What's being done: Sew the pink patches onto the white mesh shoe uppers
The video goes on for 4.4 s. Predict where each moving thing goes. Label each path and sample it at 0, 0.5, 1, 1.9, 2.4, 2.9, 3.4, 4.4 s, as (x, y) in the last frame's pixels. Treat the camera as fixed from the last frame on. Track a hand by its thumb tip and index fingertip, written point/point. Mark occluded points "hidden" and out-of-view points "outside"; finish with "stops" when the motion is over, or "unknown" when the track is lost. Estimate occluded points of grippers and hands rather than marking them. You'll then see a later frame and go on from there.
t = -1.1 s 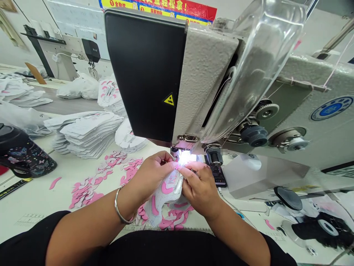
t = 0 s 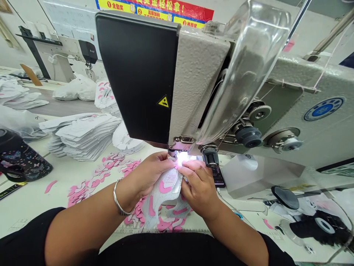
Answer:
white mesh shoe upper with pink patches: (165, 191) (165, 189) (166, 188) (165, 187) (158, 181) (162, 177) (159, 176) (164, 176)
left hand: (182, 161)/(181, 160) (180, 163)/(177, 161) (179, 162)/(177, 162) (165, 174)/(166, 173) (156, 166)/(158, 163) (136, 166)/(145, 162) unknown

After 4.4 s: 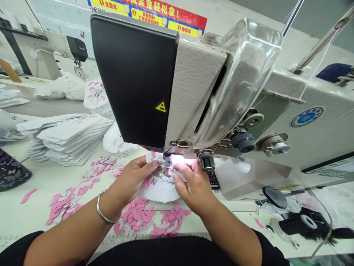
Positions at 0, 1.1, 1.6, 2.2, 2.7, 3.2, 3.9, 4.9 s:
white mesh shoe upper with pink patches: (159, 181) (162, 185) (162, 192) (168, 190) (168, 188) (165, 193) (167, 199) (161, 198)
curved pink patch: hidden hidden hidden hidden (192, 187) (179, 173) (173, 170) (170, 169)
left hand: (161, 162)/(160, 167) (156, 179)/(156, 177) (165, 174)/(158, 176) (165, 175)/(159, 181) (165, 175)/(160, 182) (169, 170)/(164, 172) (169, 173)/(168, 172) (171, 169)/(165, 177)
right hand: (177, 176)/(173, 164) (181, 175)/(176, 166) (183, 172)/(176, 165) (192, 184)/(191, 183) (191, 181)/(190, 181) (181, 174)/(181, 175) (179, 169)/(179, 172) (178, 168)/(179, 170)

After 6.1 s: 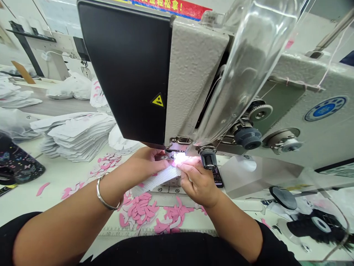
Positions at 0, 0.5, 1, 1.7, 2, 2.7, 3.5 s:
white mesh shoe upper with pink patches: (159, 177) (164, 174) (165, 174) (177, 166) (176, 166) (177, 164) (177, 162)
left hand: (176, 162)/(171, 159) (175, 162)/(173, 166) (174, 161)/(173, 163) (171, 172)/(177, 166) (171, 172)/(176, 166) (169, 171)/(177, 166) (168, 170)/(174, 164)

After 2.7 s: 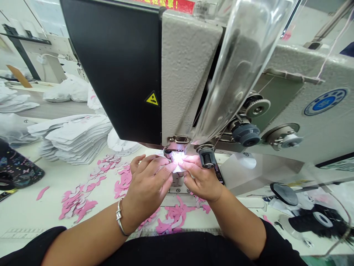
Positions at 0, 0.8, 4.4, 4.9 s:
white mesh shoe upper with pink patches: (177, 164) (177, 162) (95, 92) (95, 92)
white mesh shoe upper: hidden hidden (78, 124) (86, 90)
left hand: (168, 171)/(176, 166) (168, 170)/(174, 164) (119, 131)/(117, 135) (89, 104)/(83, 105)
right hand: (186, 172)/(179, 169) (180, 175)/(175, 167) (190, 182)/(187, 186) (165, 210)/(161, 213)

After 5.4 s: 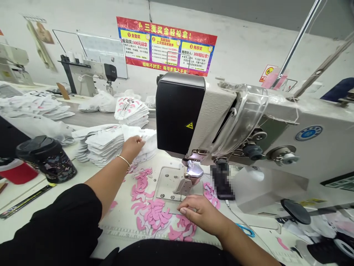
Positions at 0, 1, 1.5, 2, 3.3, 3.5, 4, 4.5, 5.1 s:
white mesh shoe upper: (145, 134) (202, 207) (210, 194) (206, 182) (210, 183) (205, 177) (195, 175) stops
curved pink patch: hidden hidden hidden hidden (171, 179) (183, 174) (187, 176) (188, 179) (188, 179)
right hand: (182, 212)/(178, 215) (226, 190)/(220, 186) (227, 175)/(224, 179) (234, 180)/(230, 184) (213, 201)/(209, 195) (195, 186)/(191, 177) (192, 182)/(191, 180) (193, 183)/(192, 182) (192, 186)/(190, 184)

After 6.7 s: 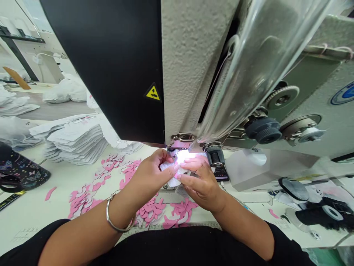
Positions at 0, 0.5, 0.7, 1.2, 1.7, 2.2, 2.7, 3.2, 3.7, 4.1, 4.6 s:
white mesh shoe upper: (181, 167) (180, 168) (180, 167) (182, 169) (181, 170) (183, 170) (195, 174) (192, 174) (187, 183) (187, 171) (196, 165)
curved pink patch: (176, 168) (176, 170) (177, 167) (178, 164) (178, 163) (177, 160) (180, 157) (180, 156) hidden hidden hidden
left hand: (178, 165)/(171, 164) (175, 165)/(172, 163) (178, 161)/(174, 159) (179, 159)/(175, 156) (179, 160)/(174, 155) (177, 161)/(174, 156) (175, 158)/(172, 163) (172, 157)/(171, 161) (171, 182)/(166, 187) (175, 161)/(170, 166) (165, 162)/(162, 168)
right hand: (186, 179)/(177, 179) (185, 178)/(177, 178) (185, 174)/(178, 174) (185, 173)/(180, 173) (185, 171)/(181, 172) (184, 170)/(181, 165) (183, 171)/(177, 161) (185, 170)/(179, 163) (185, 169)/(180, 163) (193, 176)/(186, 169) (189, 211)/(182, 209)

